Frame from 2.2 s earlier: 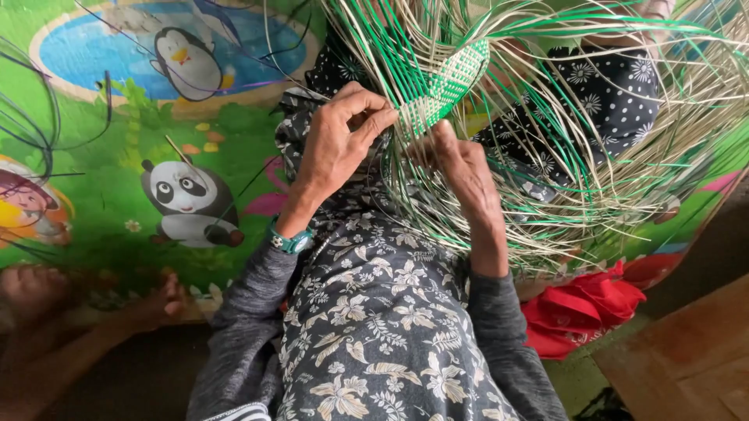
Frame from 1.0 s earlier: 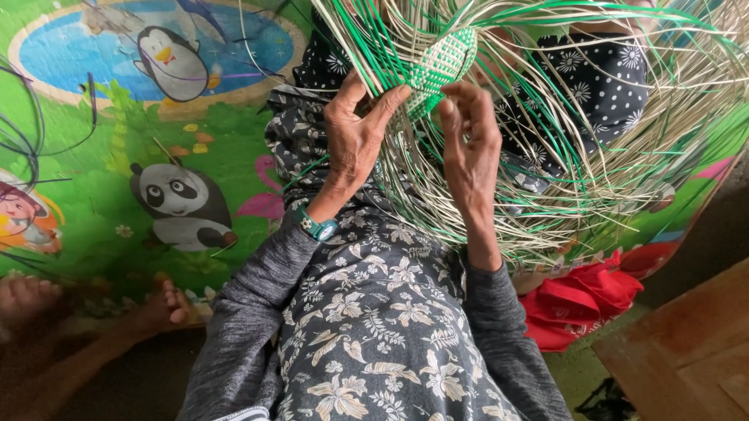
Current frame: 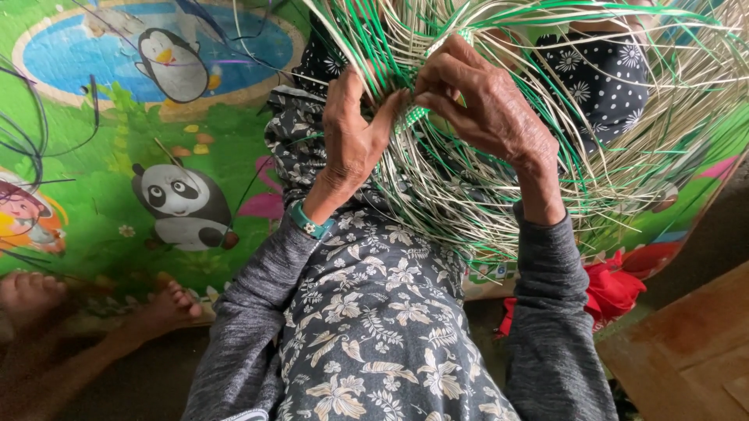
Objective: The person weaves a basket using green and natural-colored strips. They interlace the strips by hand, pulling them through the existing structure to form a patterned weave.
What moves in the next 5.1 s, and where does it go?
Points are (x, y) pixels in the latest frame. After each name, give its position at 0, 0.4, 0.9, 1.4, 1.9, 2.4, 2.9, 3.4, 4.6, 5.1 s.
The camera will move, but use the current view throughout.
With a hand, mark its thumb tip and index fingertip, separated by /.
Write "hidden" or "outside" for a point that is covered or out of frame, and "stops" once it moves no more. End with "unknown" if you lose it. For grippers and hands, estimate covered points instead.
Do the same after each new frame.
green and natural woven basket with loose strips: (433, 70) (430, 68) (434, 66) (444, 64) (458, 82) (470, 75) (494, 56) (457, 28) (451, 18) (450, 21)
left hand: (405, 93)/(375, 74) (402, 94)/(381, 73) (413, 99)/(409, 86) (427, 99)/(427, 105) (425, 100)/(366, 109) (403, 116)/(436, 95) (455, 88)/(392, 83) (364, 158)/(362, 166) (409, 50)/(401, 64) (427, 49)/(419, 66)
right hand: (415, 95)/(426, 93) (405, 87)/(411, 69) (411, 93)/(418, 82) (431, 101)/(429, 104) (264, 184)/(259, 177) (278, 196)/(262, 184) (254, 275)/(248, 292) (449, 128)/(436, 123) (444, 91)/(483, 52) (419, 49)/(407, 48)

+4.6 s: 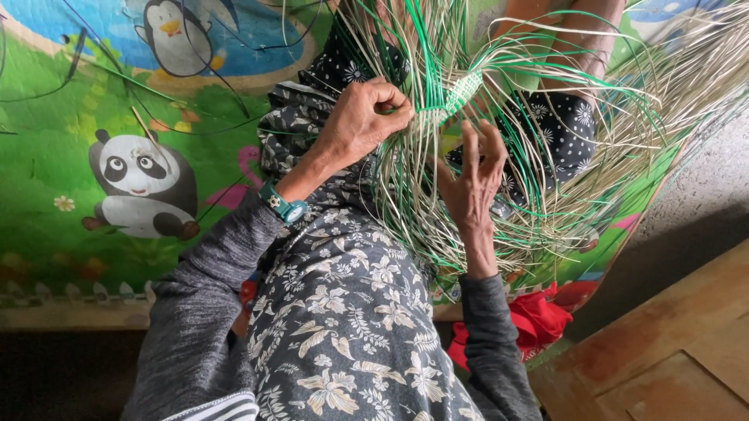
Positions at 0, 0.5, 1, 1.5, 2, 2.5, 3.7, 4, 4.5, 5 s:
green and natural woven basket with loose strips: (451, 96) (452, 99) (454, 99) (450, 93) (445, 93) (445, 97) (447, 111) stops
left hand: (411, 112)/(403, 122) (427, 115)/(417, 126) (423, 116)/(413, 125) (416, 111)/(411, 117) (415, 123)/(415, 125) (415, 127)/(413, 118) (407, 132)/(408, 138) (412, 135)/(412, 135) (405, 130)/(408, 133) (403, 142)/(409, 137)
right hand: (428, 148)/(467, 124) (427, 116)/(418, 113) (425, 127)/(420, 117) (423, 115)/(427, 102) (423, 107)/(423, 102) (419, 115)/(422, 109) (423, 137)/(409, 125) (420, 123)/(419, 113) (420, 147)/(409, 136) (425, 128)/(420, 116)

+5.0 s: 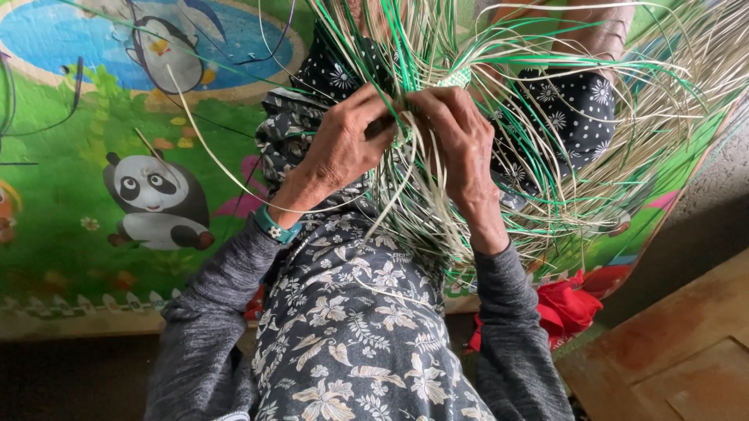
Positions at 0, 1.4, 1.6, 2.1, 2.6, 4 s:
green and natural woven basket with loose strips: (440, 91) (443, 98) (441, 100) (438, 103) (440, 106) (443, 105)
left hand: (397, 125)/(402, 120) (398, 131)/(412, 124) (396, 127)/(401, 124) (385, 128)/(399, 131) (403, 136)/(407, 138) (390, 141)/(403, 132)
right hand: (413, 110)/(406, 97) (410, 125)/(416, 105) (407, 134)/(420, 125) (406, 134)/(414, 126) (412, 124)/(406, 122) (418, 122)/(415, 120)

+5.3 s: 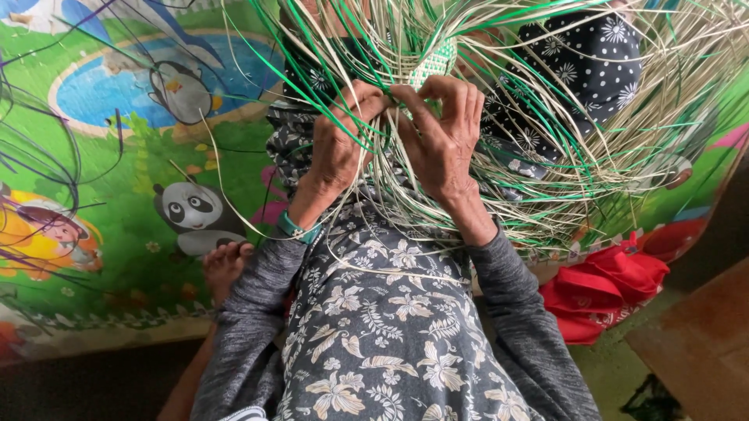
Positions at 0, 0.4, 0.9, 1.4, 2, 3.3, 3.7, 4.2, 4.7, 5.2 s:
green and natural woven basket with loose strips: (428, 72) (424, 80) (422, 76) (422, 72) (428, 77) (426, 65) (426, 75) (426, 73) (435, 70) (450, 76)
left hand: (381, 119)/(399, 96) (393, 109)/(397, 108) (394, 105)/(386, 119) (382, 101)/(399, 98) (408, 104)/(394, 114) (360, 12)/(356, 19) (335, 20)/(311, 20) (409, 96)/(399, 100) (409, 93)/(413, 93) (432, 102)/(430, 96)
right hand: (401, 104)/(400, 80) (402, 127)/(398, 120) (418, 82)/(385, 76) (389, 91)/(399, 86) (434, 159)/(412, 151) (409, 151)/(400, 170) (431, 148)/(425, 176) (422, 174)/(422, 179) (608, 170)/(725, 185) (441, 113)/(437, 83)

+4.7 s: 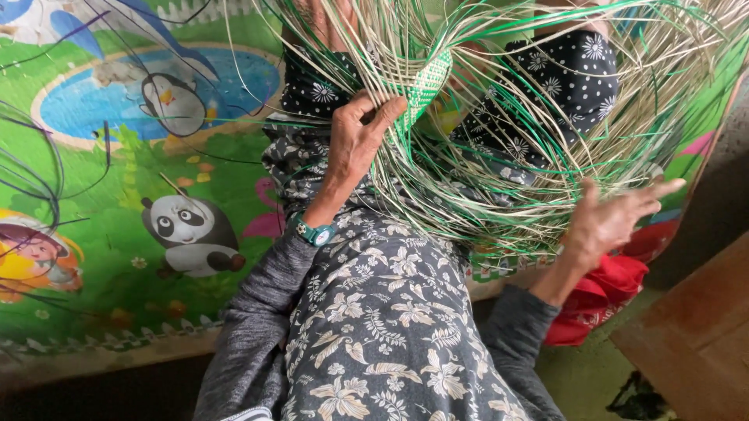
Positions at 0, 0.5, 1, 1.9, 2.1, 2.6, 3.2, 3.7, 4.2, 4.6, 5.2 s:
green and natural woven basket with loose strips: (424, 84) (438, 90) (448, 93) (426, 83) stops
left hand: (400, 105)/(403, 105) (422, 114)/(420, 109) (433, 123)/(420, 125) (390, 104)/(371, 89) (386, 101)/(370, 114) (382, 112)/(378, 125) (397, 119)/(397, 127) (393, 114)/(396, 115) (389, 116)/(390, 121) (392, 124)/(395, 134) (395, 126)/(393, 121)
right hand: (582, 177)/(685, 188) (431, 124)/(427, 96) (434, 123)/(437, 121) (453, 138)/(447, 134) (440, 138)/(433, 133) (431, 125)/(462, 88) (404, 130)/(392, 124) (402, 124)/(391, 112) (399, 129)/(388, 123) (399, 115)/(390, 111) (400, 119)/(395, 110)

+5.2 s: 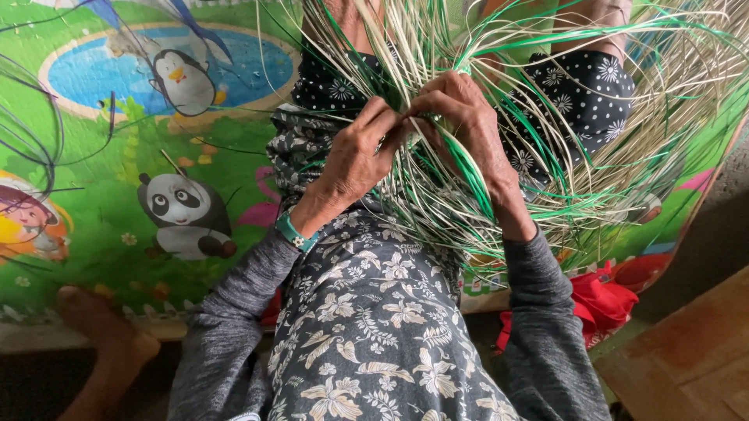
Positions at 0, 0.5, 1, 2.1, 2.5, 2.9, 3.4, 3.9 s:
green and natural woven basket with loose strips: (442, 94) (440, 96) (442, 98) (437, 101) (433, 105) (438, 101) stops
left hand: (408, 129)/(407, 125) (398, 127)/(403, 133) (407, 136)/(405, 139) (401, 134)/(399, 137) (385, 123)/(383, 135) (402, 135)/(396, 140) (391, 123)/(393, 130) (398, 134)/(397, 144)
right hand: (414, 124)/(411, 113) (412, 141)/(405, 131) (418, 135)/(413, 125) (408, 127)/(401, 115) (407, 150)/(398, 145) (407, 127)/(398, 127) (407, 145)/(403, 143) (411, 151)/(400, 136)

